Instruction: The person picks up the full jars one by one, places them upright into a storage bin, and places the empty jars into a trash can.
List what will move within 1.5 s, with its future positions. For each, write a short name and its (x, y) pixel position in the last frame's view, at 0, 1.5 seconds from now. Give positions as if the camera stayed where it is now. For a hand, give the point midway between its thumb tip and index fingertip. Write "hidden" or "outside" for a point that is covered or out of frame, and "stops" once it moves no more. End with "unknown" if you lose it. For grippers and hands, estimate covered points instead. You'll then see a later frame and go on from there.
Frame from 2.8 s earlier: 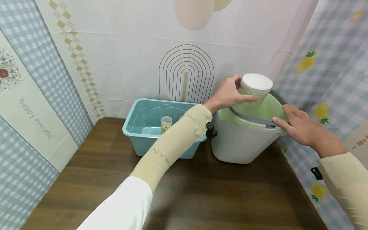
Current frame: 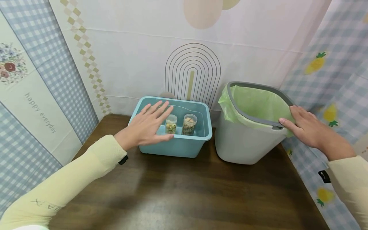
right hand: (288, 113) (282, 106)

